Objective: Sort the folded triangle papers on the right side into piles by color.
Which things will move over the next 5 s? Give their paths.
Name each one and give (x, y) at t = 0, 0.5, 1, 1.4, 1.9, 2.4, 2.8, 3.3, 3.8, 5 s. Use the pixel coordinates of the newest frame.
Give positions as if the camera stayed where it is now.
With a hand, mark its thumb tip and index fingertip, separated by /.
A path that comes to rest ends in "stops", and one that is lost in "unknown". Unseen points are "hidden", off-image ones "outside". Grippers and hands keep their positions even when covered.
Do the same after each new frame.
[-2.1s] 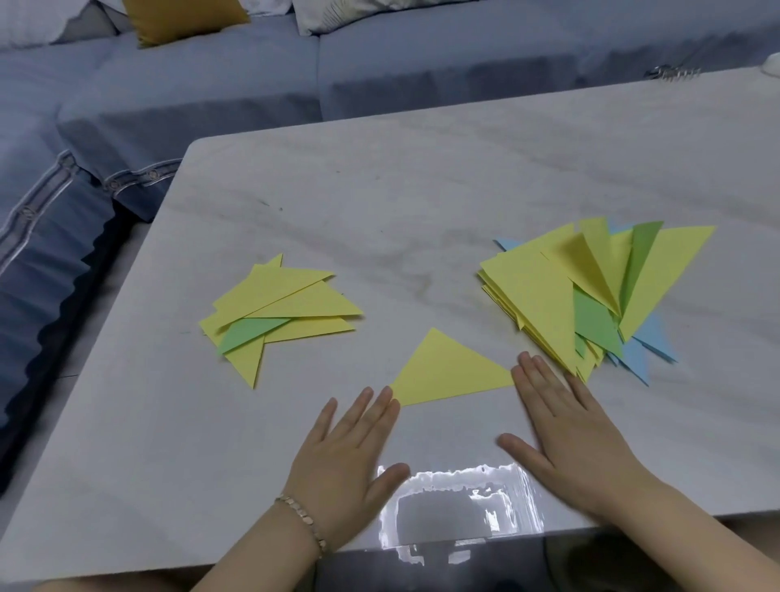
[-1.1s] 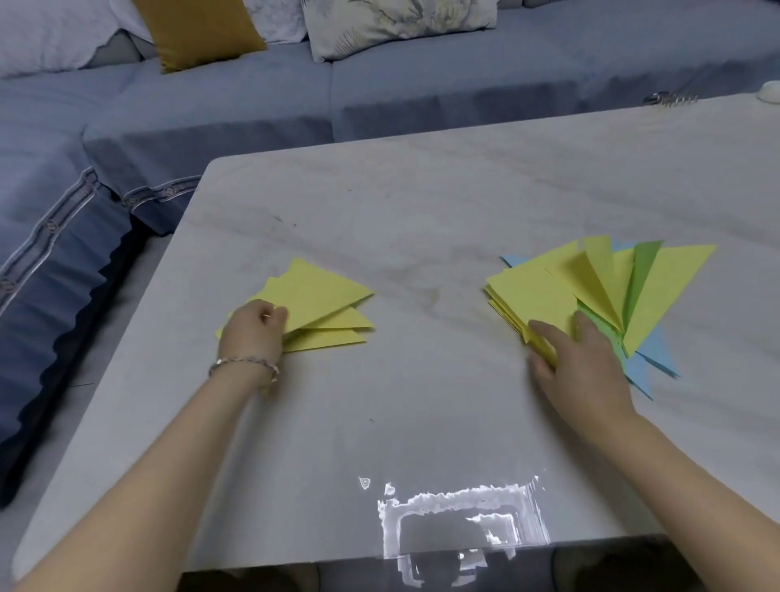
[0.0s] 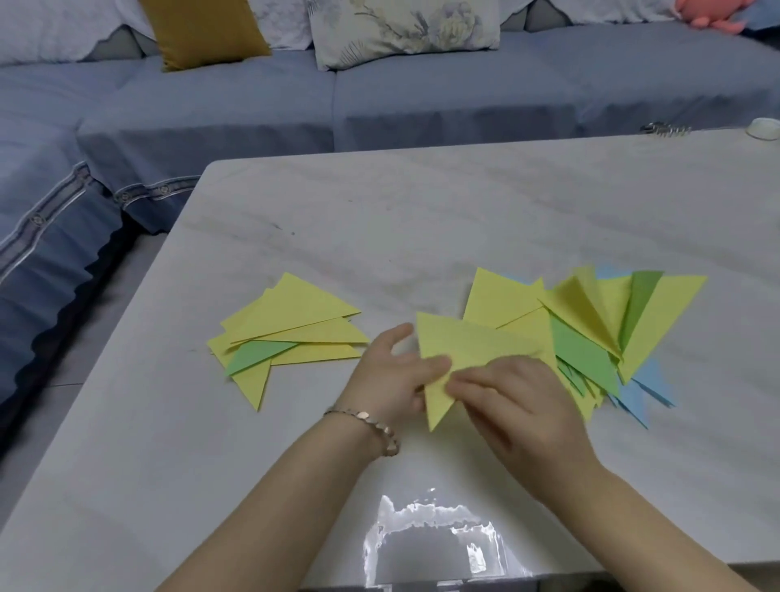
large yellow paper triangle: (461, 350) (376, 369) (365, 376) (369, 376) (375, 382) (376, 376) (295, 305) (294, 317) stops
yellow paper triangle: (481, 369) (481, 369) (481, 369) (481, 369) (481, 369) (481, 369) (484, 376) (425, 398) (412, 377) (409, 381)
left hand: (447, 354)/(427, 322) (337, 382)/(349, 344) (375, 455)/(366, 384) (448, 454)/(441, 390) (306, 470)/(306, 395) (328, 396)/(311, 396) (248, 326)/(238, 333) (446, 409)/(418, 402) (396, 377)/(414, 324) (442, 431)/(428, 426)
right hand: (464, 381)/(451, 370) (359, 442)/(360, 373) (406, 450)/(422, 368) (445, 434)/(470, 380) (445, 432)/(471, 380) (444, 430)/(470, 383) (502, 401)/(518, 364) (449, 437)/(436, 400) (421, 435)/(424, 395) (456, 445)/(477, 386)

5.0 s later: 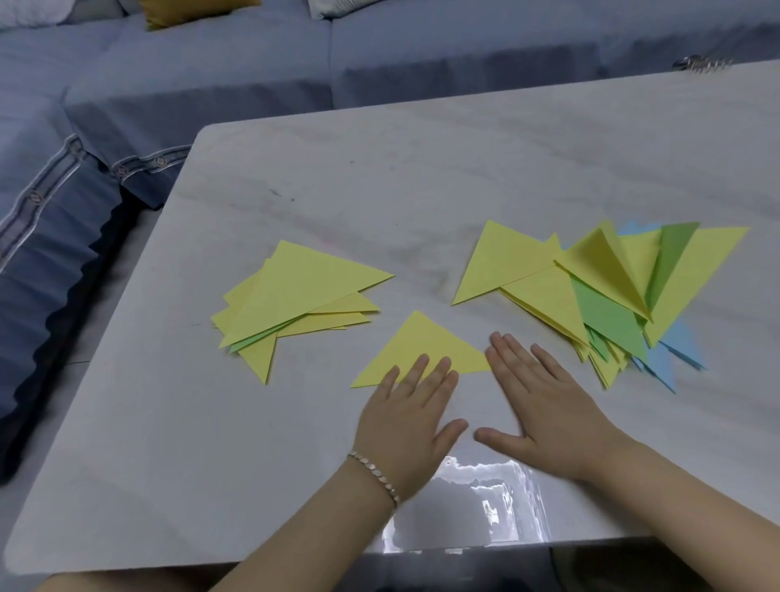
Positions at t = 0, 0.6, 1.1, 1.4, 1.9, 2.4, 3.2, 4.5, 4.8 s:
yellow paper triangle: (419, 350) (420, 352) (424, 357) (311, 303) (303, 314) stops
yellow paper triangle: (500, 260) (500, 260) (500, 260) (500, 260) (489, 271) (449, 325) (427, 354) (435, 343) (428, 318)
left hand: (455, 400)/(440, 395) (357, 395)/(351, 410) (372, 351)/(383, 346) (283, 299)/(278, 283) (352, 357)/(362, 336) (390, 370)/(402, 364) (431, 413)/(412, 382) (391, 376)/(377, 349) (359, 338)/(361, 339)
right hand: (470, 415)/(492, 354) (471, 414)/(493, 352) (471, 415)/(487, 354) (472, 358)/(475, 326) (481, 336)/(470, 325) (435, 380)/(413, 354) (468, 440)/(485, 375) (522, 358)/(527, 346) (549, 312)/(562, 272)

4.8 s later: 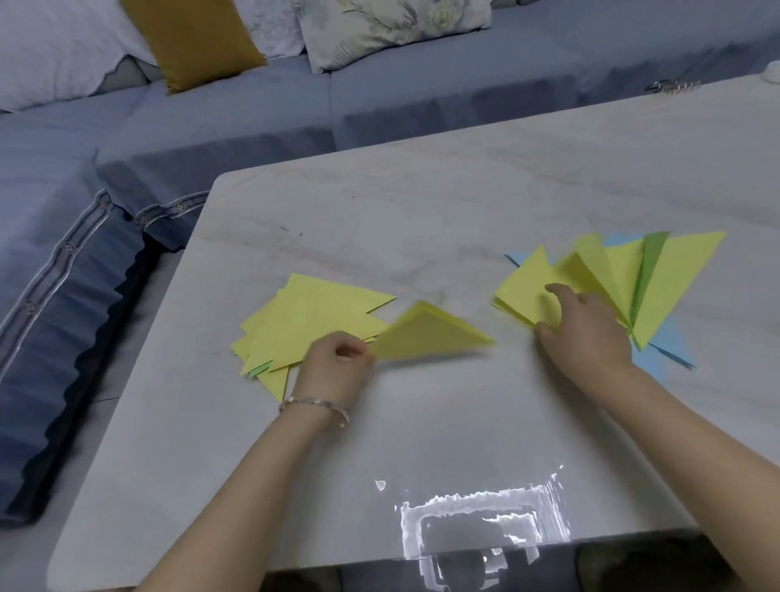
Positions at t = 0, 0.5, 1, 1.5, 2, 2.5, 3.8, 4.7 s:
yellow paper triangle: (427, 333) (322, 300) (322, 300) (322, 300) (322, 300) (322, 300) hidden hidden
yellow paper triangle: (528, 290) (499, 304) (435, 353) (444, 342) (433, 347) (435, 350) (331, 293) (330, 300)
yellow paper triangle: (592, 269) (592, 269) (592, 269) (592, 269) (592, 269) (592, 269) (575, 268) (448, 349)
left hand: (365, 355)/(366, 355) (356, 354)/(348, 338) (427, 364)/(423, 337) (416, 361)/(418, 298) (442, 415)/(440, 358) (440, 403)/(428, 393) (329, 331)/(311, 301) (422, 352)/(439, 296)
right hand: (541, 322)/(551, 285) (532, 328)/(528, 308) (453, 392)/(451, 376) (419, 393)/(431, 367) (479, 407)/(495, 357) (488, 401)/(507, 356) (557, 294)/(587, 284) (462, 405)/(458, 377)

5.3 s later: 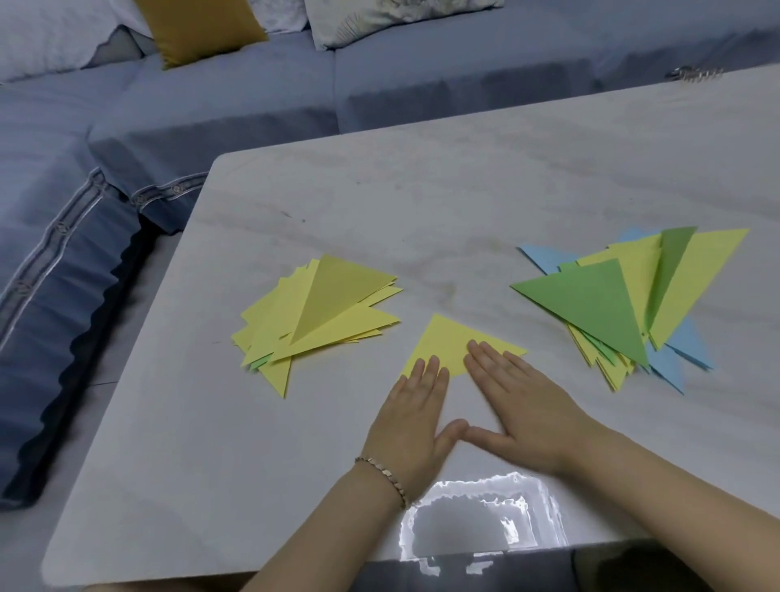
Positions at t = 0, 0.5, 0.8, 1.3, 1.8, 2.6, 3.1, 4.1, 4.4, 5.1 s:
yellow paper triangle: (453, 342) (446, 348) (451, 346) (448, 346) (356, 263) (334, 301) (334, 301) (334, 301) (334, 301) hidden
green paper triangle: (590, 300) (590, 300) (590, 300) (590, 300) (574, 293) (477, 346) (473, 355) (475, 359) (484, 357) (313, 285)
left hand: (468, 414)/(444, 361) (513, 405)/(492, 350) (451, 396)/(434, 398) (424, 376)/(398, 344) (321, 295)/(326, 297) (460, 401)/(449, 404) (474, 418)/(458, 369) (439, 392)/(412, 361) (441, 372)/(427, 347) (273, 299)/(290, 288)
right hand: (459, 413)/(474, 359) (502, 395)/(522, 353) (503, 395)/(523, 357) (503, 417)/(507, 341) (587, 324)/(578, 307) (471, 391)/(462, 369) (500, 403)/(504, 384) (535, 400)/(548, 385) (537, 401)/(544, 382) (498, 407)/(497, 393)

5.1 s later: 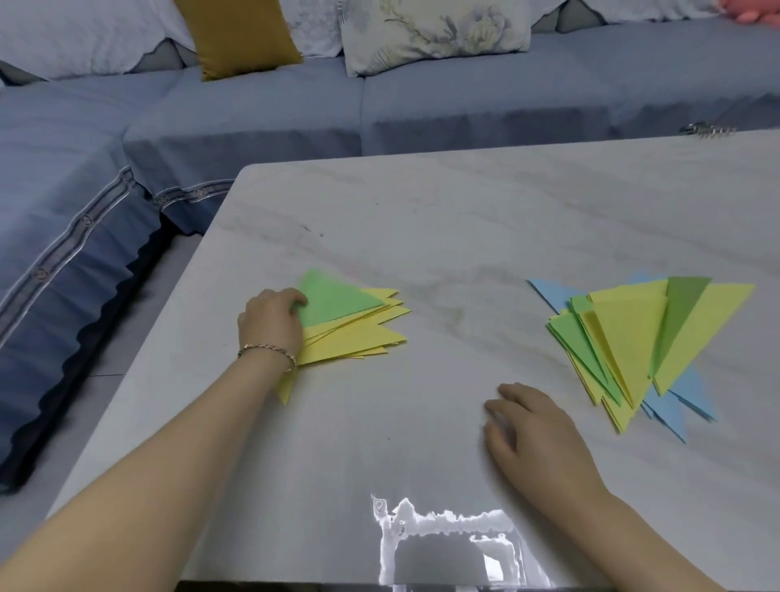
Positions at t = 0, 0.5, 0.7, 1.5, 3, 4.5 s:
yellow paper triangle: (628, 332) (628, 332) (628, 332) (482, 353) (454, 369) (319, 306)
left hand: (286, 309)/(303, 299) (373, 336)/(361, 305) (366, 326)/(356, 299) (481, 366)/(472, 374) (478, 422)/(457, 422) (288, 318)/(291, 287)
right hand: (498, 437)/(498, 423) (501, 424)/(494, 412) (547, 394)/(541, 379) (468, 434)/(448, 397) (510, 417)/(528, 386) (523, 403)/(525, 378)

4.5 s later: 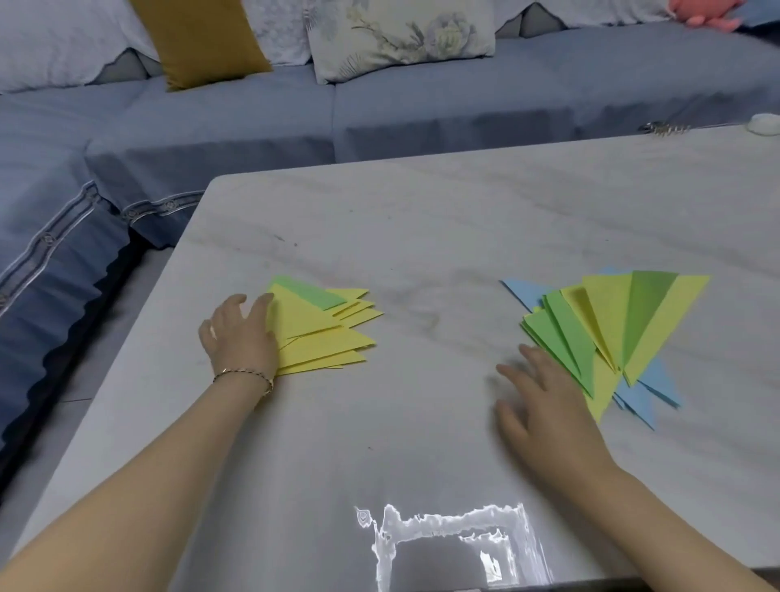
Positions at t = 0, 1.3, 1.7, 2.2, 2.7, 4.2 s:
yellow paper triangle: (294, 317) (278, 313) (278, 313) (278, 313) (278, 313) hidden
green paper triangle: (572, 330) (424, 381) (422, 379) (427, 389) (297, 304) (297, 304)
left hand: (262, 332)/(264, 300) (391, 394)/(401, 360) (433, 436)/(415, 413) (410, 464)/(404, 395) (380, 399)/(360, 381) (425, 408)/(429, 388)
right hand: (500, 403)/(502, 377) (423, 432)/(428, 406) (431, 470)/(444, 404) (479, 463)/(497, 403) (478, 461)/(496, 408) (521, 383)/(545, 361)

